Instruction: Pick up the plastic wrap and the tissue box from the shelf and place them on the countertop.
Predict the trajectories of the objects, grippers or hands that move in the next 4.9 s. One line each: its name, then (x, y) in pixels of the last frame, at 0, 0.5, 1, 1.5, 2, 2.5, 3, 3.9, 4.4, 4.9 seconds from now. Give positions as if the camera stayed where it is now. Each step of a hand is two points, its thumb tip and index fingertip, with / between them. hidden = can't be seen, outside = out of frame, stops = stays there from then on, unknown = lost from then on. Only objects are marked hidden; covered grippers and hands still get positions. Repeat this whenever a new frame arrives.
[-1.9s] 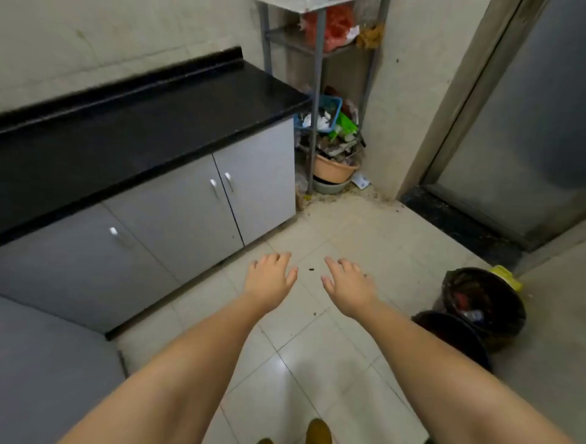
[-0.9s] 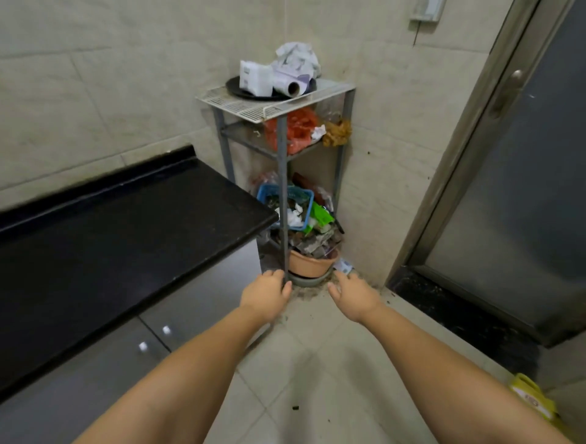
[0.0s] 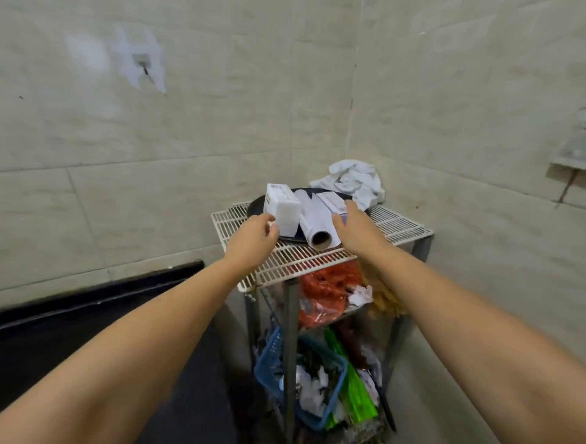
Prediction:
full white tissue pack: (283, 209) (285, 203) (273, 197) (76, 273) (13, 412) (16, 412) (7, 412) stops
thick plastic wrap roll: (312, 221) (311, 208) (315, 209) (153, 230) (78, 368) (67, 378) (101, 367) (101, 367) (101, 367) (95, 377)
printed paper sleeve of plastic wrap: (320, 219) (312, 207) (316, 207) (156, 227) (80, 368) (70, 368) (118, 358) (118, 358) (118, 358) (101, 370)
purple and white cardboard box: (333, 206) (333, 206) (333, 206) (333, 206) (333, 206) (333, 206) (333, 206) (304, 191) (154, 254) (164, 324)
left hand: (275, 224)/(274, 219) (301, 201)/(278, 196) (271, 191)/(257, 189) (64, 271)/(52, 267) (8, 430)/outside (6, 409)/outside (186, 227)/(180, 214) (289, 230)/(285, 227) (107, 337)/(103, 330) (112, 350)/(61, 378)
right hand: (333, 213)/(346, 202) (307, 232)/(317, 204) (313, 216)/(319, 205) (159, 243)/(163, 235) (105, 398)/(118, 359) (90, 378)/(111, 339) (233, 204)/(235, 199) (302, 188)/(304, 175) (153, 253)/(152, 233) (165, 325)/(168, 304)

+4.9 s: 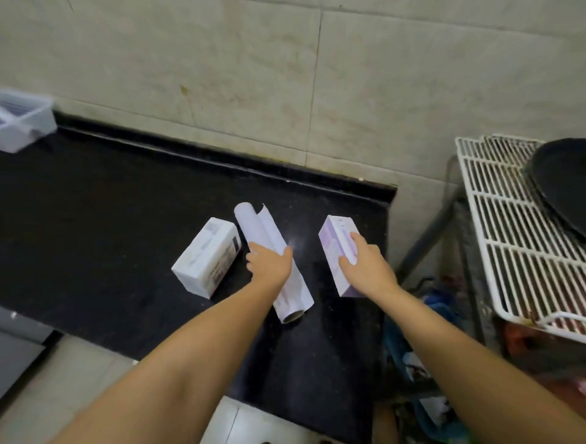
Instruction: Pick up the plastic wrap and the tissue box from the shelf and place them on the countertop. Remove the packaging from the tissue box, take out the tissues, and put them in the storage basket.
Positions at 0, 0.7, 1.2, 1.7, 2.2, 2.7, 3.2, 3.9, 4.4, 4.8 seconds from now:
thick plastic wrap roll: (270, 264) (266, 261) (18, 271) outside outside outside outside stops
printed paper sleeve of plastic wrap: (277, 265) (269, 255) (8, 268) outside outside outside outside stops
purple and white cardboard box: (342, 255) (308, 240) (128, 220) (28, 218) (39, 187) (37, 173) outside outside outside outside
left hand: (288, 246)/(247, 243) (277, 256)/(250, 239) (59, 268)/(33, 235) outside outside outside outside outside outside outside
right hand: (342, 255)/(352, 232) (308, 242)/(318, 221) (122, 227)/(138, 196) (15, 220)/(34, 195) (27, 186)/(45, 170) (22, 175)/(42, 161) outside/(0, 142) outside outside outside/(13, 119)

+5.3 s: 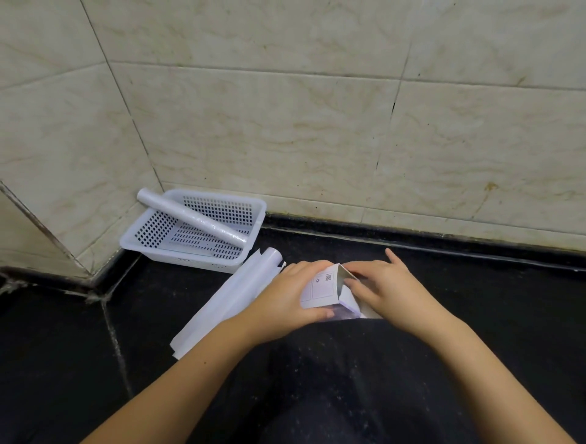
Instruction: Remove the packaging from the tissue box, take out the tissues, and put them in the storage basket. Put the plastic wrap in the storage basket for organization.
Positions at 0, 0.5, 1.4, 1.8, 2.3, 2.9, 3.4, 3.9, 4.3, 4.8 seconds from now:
printed paper sleeve of plastic wrap: (222, 305) (222, 305) (222, 305) (222, 305) (222, 305) (222, 305) (222, 305) (222, 305) (222, 305) (228, 326)
purple and white cardboard box: (322, 291) (317, 276) (298, 274) (297, 265) (299, 297) (292, 342) stops
clear blue-striped bundle of tissues: hidden (338, 280) (350, 267) (355, 261) (382, 244) (325, 261) (227, 239) (178, 249) (189, 248) (189, 248)
left hand: (336, 311)/(339, 268) (334, 298)/(330, 253) (323, 288)/(332, 257) (319, 280)/(328, 243) (328, 304)/(306, 288) (297, 254)/(295, 249) (198, 235)/(200, 234) (165, 258)/(164, 256) (177, 270)/(176, 260) (196, 316)/(206, 322)
right hand: (345, 277)/(333, 272) (353, 274)/(344, 271) (339, 276)/(342, 276) (345, 265)/(348, 264) (419, 241)/(430, 246) (356, 263)/(364, 255) (222, 237)/(225, 225) (185, 252)/(187, 251) (201, 242)/(194, 249) (248, 308)/(224, 296)

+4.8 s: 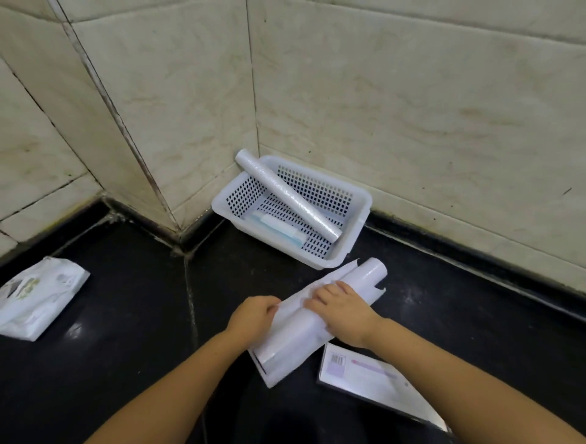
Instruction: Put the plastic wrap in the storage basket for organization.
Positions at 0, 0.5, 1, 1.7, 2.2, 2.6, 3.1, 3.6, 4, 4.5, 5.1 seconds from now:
full white tissue pack: hidden hidden hidden hidden hidden outside outside outside (367, 358) (107, 318) (113, 300)
thick plastic wrap roll: (319, 313) (366, 164) (285, 198) (282, 201) (289, 197) stops
printed paper sleeve of plastic wrap: (304, 331) (320, 336) stops
crumpled half-used tissue pack: (40, 297) (40, 297) (40, 297) (40, 297) (40, 297) (40, 297) (40, 297) (40, 297) (40, 297) (24, 297) (38, 261)
left hand: (272, 307)/(280, 316) (298, 271)/(300, 252) (272, 246)/(269, 234) (273, 246)/(270, 231) (386, 221)/(382, 208) outside outside outside (263, 360)/(270, 356) (16, 335)/(18, 317) (2, 293)/outside
right hand: (328, 318)/(304, 294) (356, 181)/(363, 144) (272, 201)/(276, 179) (293, 203)/(295, 188) (443, 224)/(447, 204) outside outside outside (369, 354)/(397, 303) (108, 318)/(142, 280) (131, 264)/(149, 259)

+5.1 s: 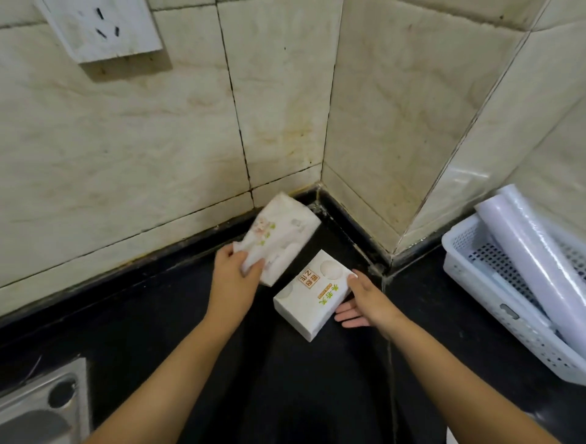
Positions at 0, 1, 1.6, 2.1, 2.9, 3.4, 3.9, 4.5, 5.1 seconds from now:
full white tissue pack: (313, 295) (305, 234) stops
thick plastic wrap roll: (538, 270) (538, 270) (538, 270) (538, 270) (538, 270) (538, 270) (538, 270) (560, 253) (566, 238)
clear blue-striped bundle of tissues: (513, 293) (513, 293) (513, 293) (509, 296) (511, 296) (528, 266) (510, 296) (523, 295) (525, 299)
crumpled half-used tissue pack: (277, 236) (303, 204) stops
thin shiny plastic wrap roll: (549, 245) (549, 245) (549, 245) (549, 245) (549, 245) (549, 245) (549, 245) (549, 245) (536, 267)
left hand: (259, 259)/(253, 253) (277, 203)/(293, 202) (366, 263)/(380, 263) (500, 270)/(507, 266) (485, 265)/(503, 273) (481, 294)/(477, 288) (485, 276)/(479, 279) (516, 265)/(499, 267) (506, 265)/(531, 258)
right hand: (347, 271)/(350, 268) (327, 197)/(322, 205) (467, 258)/(446, 257) (537, 312)/(522, 304) (531, 312)/(521, 300) (558, 281)/(551, 262) (522, 305)/(501, 297) (564, 281)/(578, 255) (570, 267)/(581, 244)

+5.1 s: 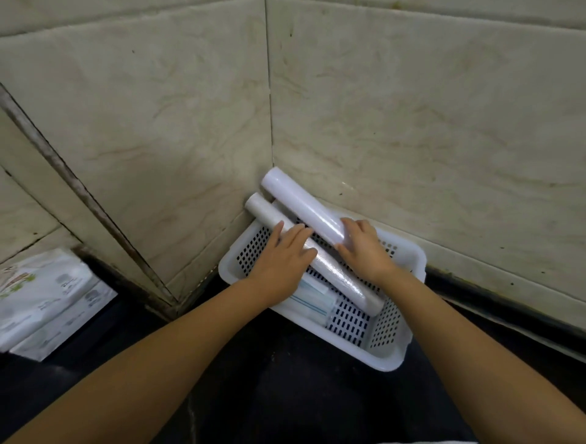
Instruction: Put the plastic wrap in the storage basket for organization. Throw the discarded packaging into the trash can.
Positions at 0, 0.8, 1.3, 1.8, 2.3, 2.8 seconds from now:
thick plastic wrap roll: (322, 220) (326, 239) (326, 239) (326, 239) hidden hidden
left hand: (292, 264)/(309, 247) (350, 379)/(381, 348) outside outside unknown
right hand: (336, 244)/(339, 219) (429, 324)/(417, 293) outside unknown

